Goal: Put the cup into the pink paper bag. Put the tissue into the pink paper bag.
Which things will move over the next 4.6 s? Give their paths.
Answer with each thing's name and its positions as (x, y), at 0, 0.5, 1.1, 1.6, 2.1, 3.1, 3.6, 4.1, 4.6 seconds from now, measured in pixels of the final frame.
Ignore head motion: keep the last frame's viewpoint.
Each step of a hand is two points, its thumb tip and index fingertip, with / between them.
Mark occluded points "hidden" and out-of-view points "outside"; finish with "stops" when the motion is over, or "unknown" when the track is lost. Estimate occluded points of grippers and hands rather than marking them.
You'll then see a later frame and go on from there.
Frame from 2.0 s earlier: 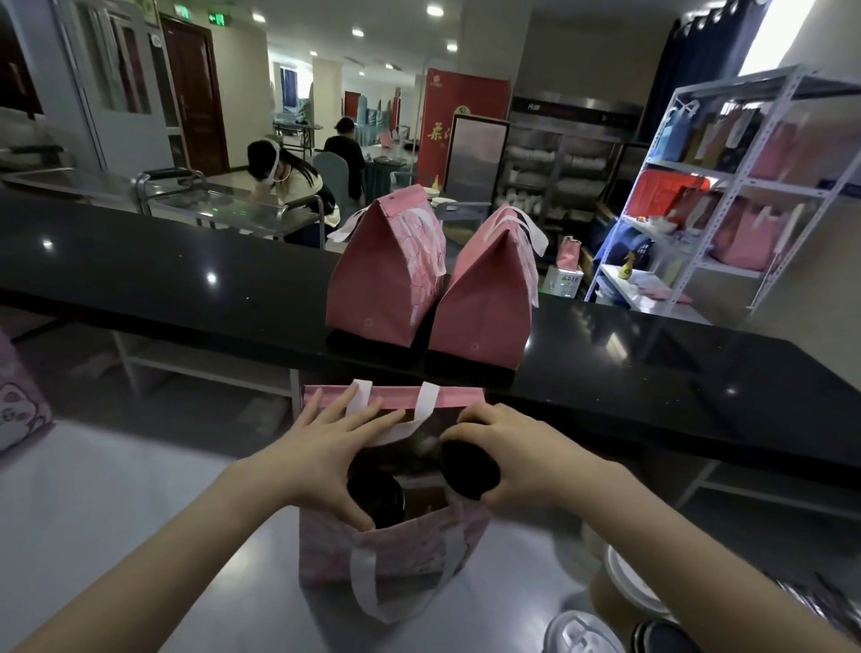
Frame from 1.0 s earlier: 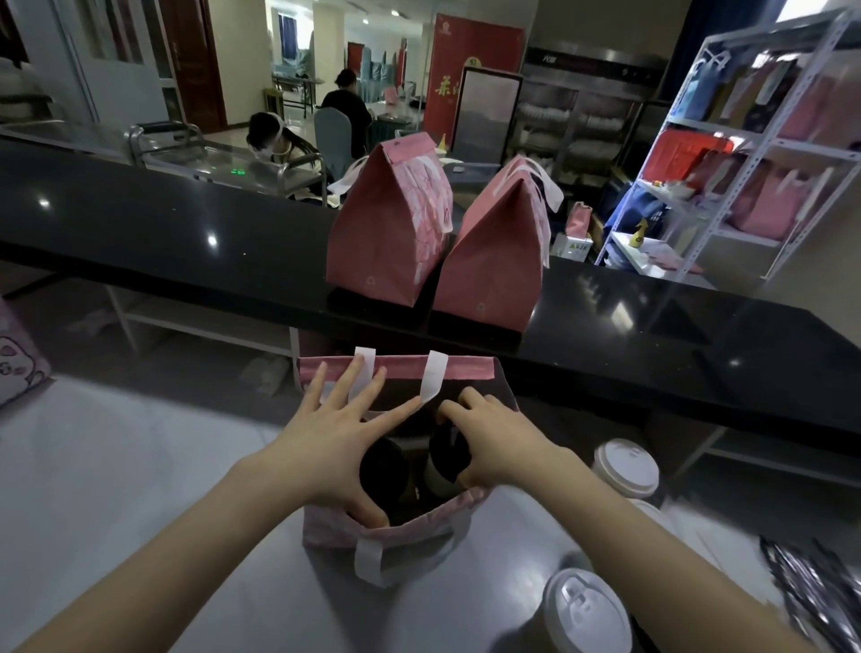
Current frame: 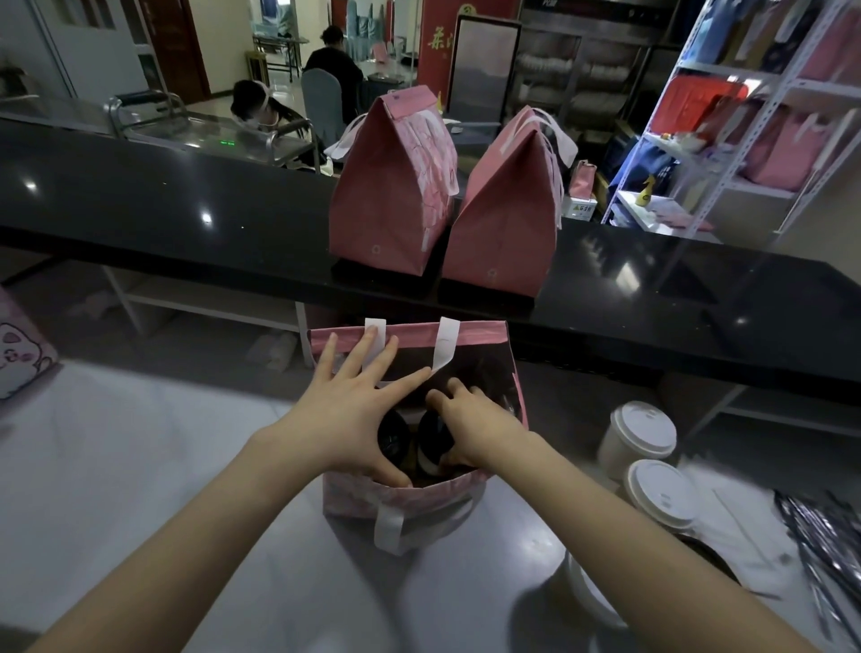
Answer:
paper cup with black lid: (433, 439) (414, 428) (433, 401) stops
pink bag with white handles: (410, 458) (410, 454) (421, 435) (382, 437) (351, 413) (351, 413) (351, 413) (351, 413) (409, 434)
white tissue: hidden hidden hidden hidden (787, 512) (771, 488) (841, 440) (661, 372) (424, 339)
left hand: (412, 477)/(433, 359) (403, 455)/(421, 345) (394, 424)/(400, 328) (500, 396)/(491, 349) (760, 476)/(762, 471) (741, 450)/(744, 449) (790, 417)/(779, 420) (661, 367)/(626, 345) (359, 407)/(370, 331)
right hand: (443, 459)/(426, 391) (421, 450)/(413, 392) (489, 414)/(487, 401) (544, 400)/(535, 374) (789, 491)/(777, 473) (777, 509)/(779, 498) (812, 443)/(819, 442) (650, 379)/(639, 342) (460, 341)/(443, 329)

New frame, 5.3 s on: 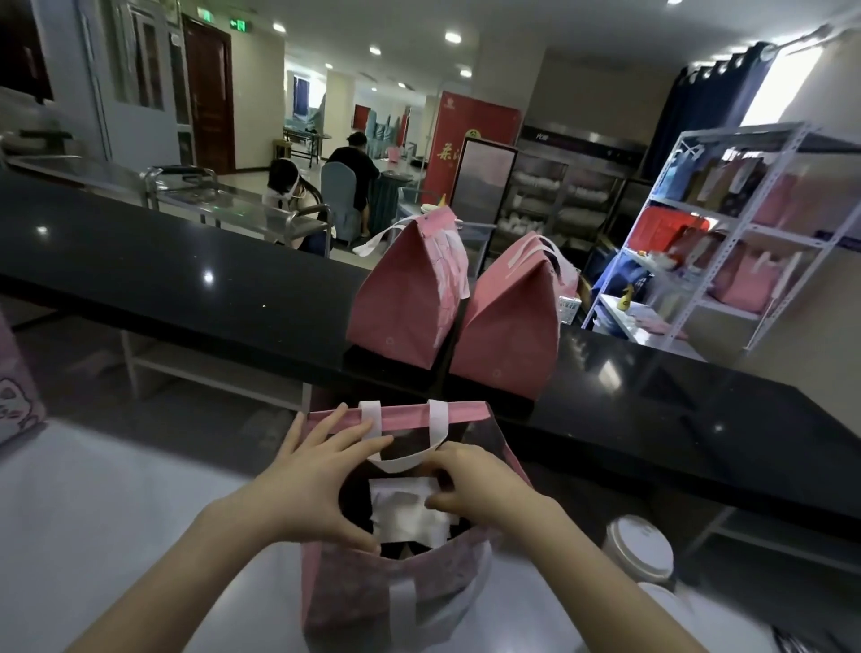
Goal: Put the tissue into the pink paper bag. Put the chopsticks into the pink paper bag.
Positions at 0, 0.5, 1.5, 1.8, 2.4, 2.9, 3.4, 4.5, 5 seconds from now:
pink bag with white handles: (404, 552) (375, 511) (375, 511) (375, 511) (375, 511) (375, 511) (375, 511) (405, 524) (409, 528)
white tissue: (408, 512) hidden hidden hidden hidden hidden (421, 492) stops
wrapped black chopsticks: hidden hidden outside outside outside (798, 573) (486, 447) hidden hidden
left hand: (382, 547)/(395, 429) (558, 478)/(566, 467) outside outside outside (773, 562)/(781, 553) (470, 453)/(472, 427) (372, 508)/(363, 405) (372, 480)/(355, 392)
right hand: (428, 497)/(415, 467) (602, 504)/(592, 489) outside outside outside (828, 604)/(819, 587) (526, 466)/(507, 451) (455, 440)/(446, 391) (470, 415)/(461, 419)

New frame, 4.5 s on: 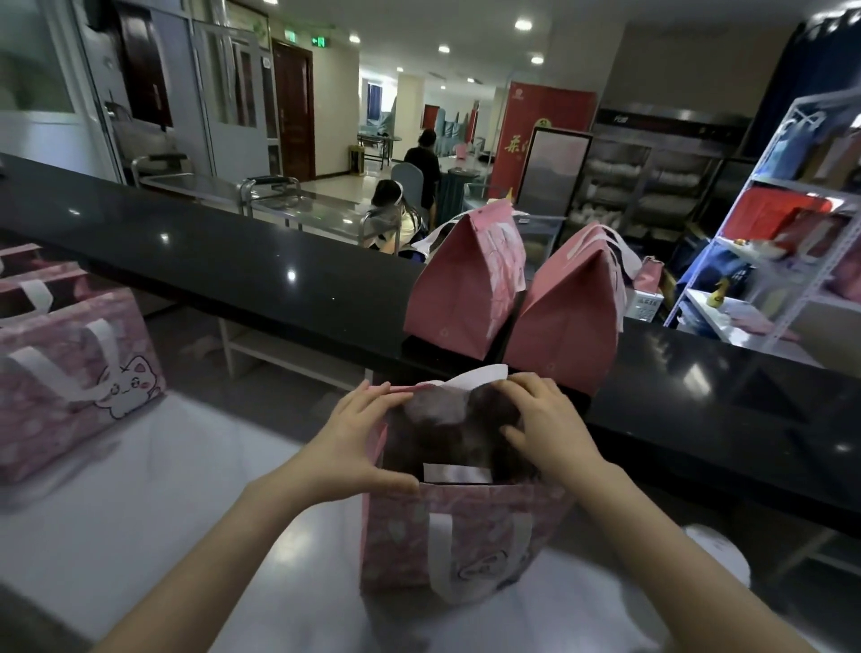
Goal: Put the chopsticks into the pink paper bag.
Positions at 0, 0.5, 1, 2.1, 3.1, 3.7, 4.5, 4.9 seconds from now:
pink bag with white handles: (457, 509) (463, 512) (460, 508) (451, 507) (451, 512) (452, 515) (439, 511) (365, 516)
left hand: (420, 483)/(414, 388) (422, 459)/(410, 377) (418, 462)/(420, 397) (401, 450)/(397, 443) (404, 449)/(410, 431) (456, 436)/(456, 431) (378, 451)/(376, 447) (290, 474)/(281, 475)
right hand: (504, 429)/(496, 381) (520, 405)/(511, 408) (545, 447)/(546, 423) (538, 455)/(534, 451) (517, 454)/(508, 452) (475, 443)/(465, 439) (530, 448)/(513, 445) (442, 424)/(429, 407)

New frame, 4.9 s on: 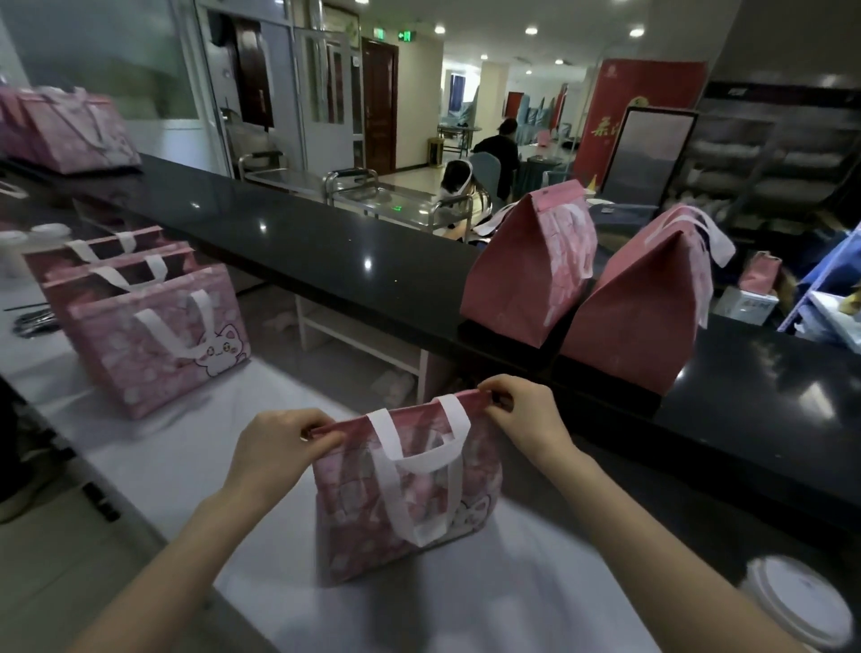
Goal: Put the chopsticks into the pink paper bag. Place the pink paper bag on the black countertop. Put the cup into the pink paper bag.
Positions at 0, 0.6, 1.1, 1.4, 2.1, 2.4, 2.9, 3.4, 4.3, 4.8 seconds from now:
pink bag with white handles: (408, 485) (368, 492) (334, 469) (276, 432) (376, 250) (412, 248) (436, 240) stops
pink bag with white handles: (164, 339) (164, 339) (164, 339) (164, 339) (164, 339) (164, 339) (164, 339) (164, 339) (181, 334) (281, 376)
left hand: (341, 435)/(333, 435) (332, 500)/(323, 464) (259, 530)/(285, 465) (206, 483)/(229, 411) (325, 290)/(321, 219) (366, 293)/(368, 230) (396, 283)/(396, 229) (312, 276)/(321, 254) (119, 319)/(129, 304) (225, 346)/(229, 331)
right hand: (490, 407)/(478, 389) (416, 549)/(422, 496) (277, 586)/(351, 498) (249, 509)/(296, 440) (375, 309)/(404, 252) (410, 300)/(433, 259) (431, 289)/(450, 247) (330, 267)/(331, 232) (191, 287)/(194, 293) (296, 336)/(301, 340)

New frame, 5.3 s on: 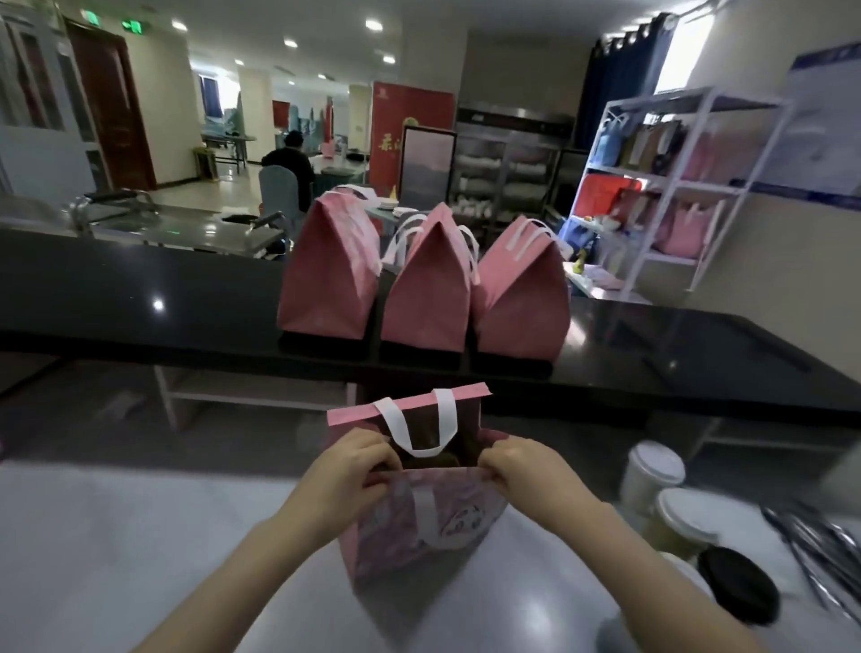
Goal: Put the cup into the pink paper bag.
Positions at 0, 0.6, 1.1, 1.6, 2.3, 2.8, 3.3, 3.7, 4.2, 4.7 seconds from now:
pink bag with white handles: (420, 491) (497, 486) (500, 483) (482, 473) (496, 497) (491, 513) (479, 503) (485, 509) (492, 518) (505, 527)
paper cup with white lid: (683, 579) (683, 579) (683, 579) (694, 607) (690, 432) (604, 497) (602, 499) (578, 509) (566, 522) (508, 490)
left hand: (389, 481)/(397, 470) (483, 448)/(493, 439) (512, 437)/(510, 434) (524, 456)/(520, 457) (544, 503)/(541, 416) (559, 513)/(541, 417) (531, 511)/(526, 417) (542, 540)/(540, 422) (525, 546)/(537, 422) (525, 548)/(533, 424)
right hand: (485, 469)/(475, 470) (582, 450)/(568, 440) (631, 457)/(623, 438) (685, 632)/(646, 550) (673, 455)/(641, 366) (601, 525)/(576, 441) (608, 530)/(581, 450) (580, 534)/(552, 461) (577, 546)/(549, 472) (519, 505)/(501, 443)

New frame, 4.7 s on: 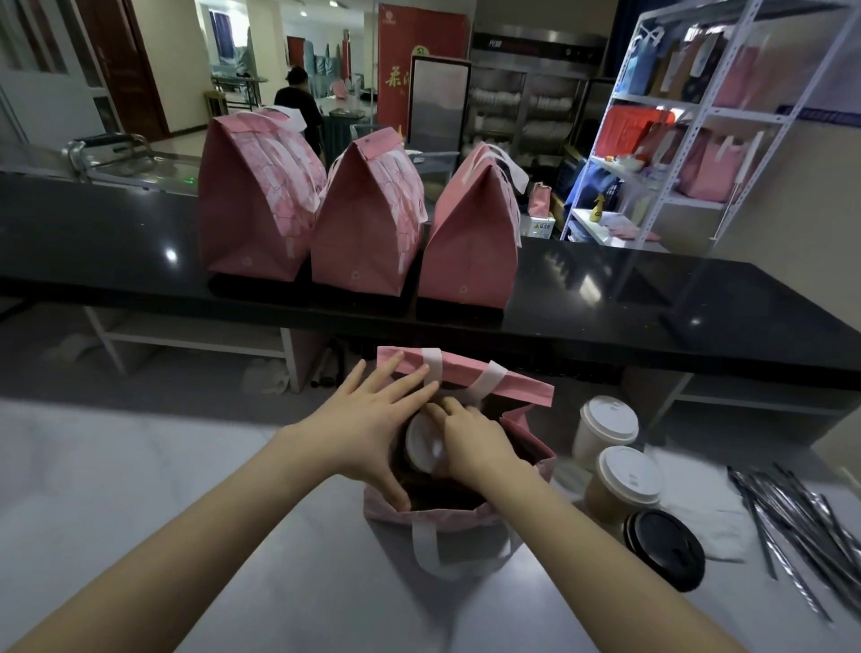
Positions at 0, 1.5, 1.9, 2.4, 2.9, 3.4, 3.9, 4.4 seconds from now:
pink bag with white handles: (451, 478) (437, 438) (464, 453) (486, 469) (490, 468) (487, 469) (474, 474) (474, 479)
paper cup with black lid: (659, 552) (659, 552) (659, 552) (679, 558) (691, 545) (609, 355) (548, 424) (516, 449)
left hand: (411, 501)/(440, 373) (447, 419)/(465, 353) (493, 415)/(499, 367) (527, 452)/(506, 376) (524, 466)/(510, 386) (516, 469)/(503, 377) (465, 474)/(468, 366) (484, 509)/(474, 370)
right hand: (435, 457)/(423, 393) (517, 441)/(515, 418) (581, 429)/(564, 402) (662, 582)/(633, 500) (681, 573)/(640, 498) (596, 371)/(574, 295) (543, 449)/(509, 381) (516, 468)/(479, 407)

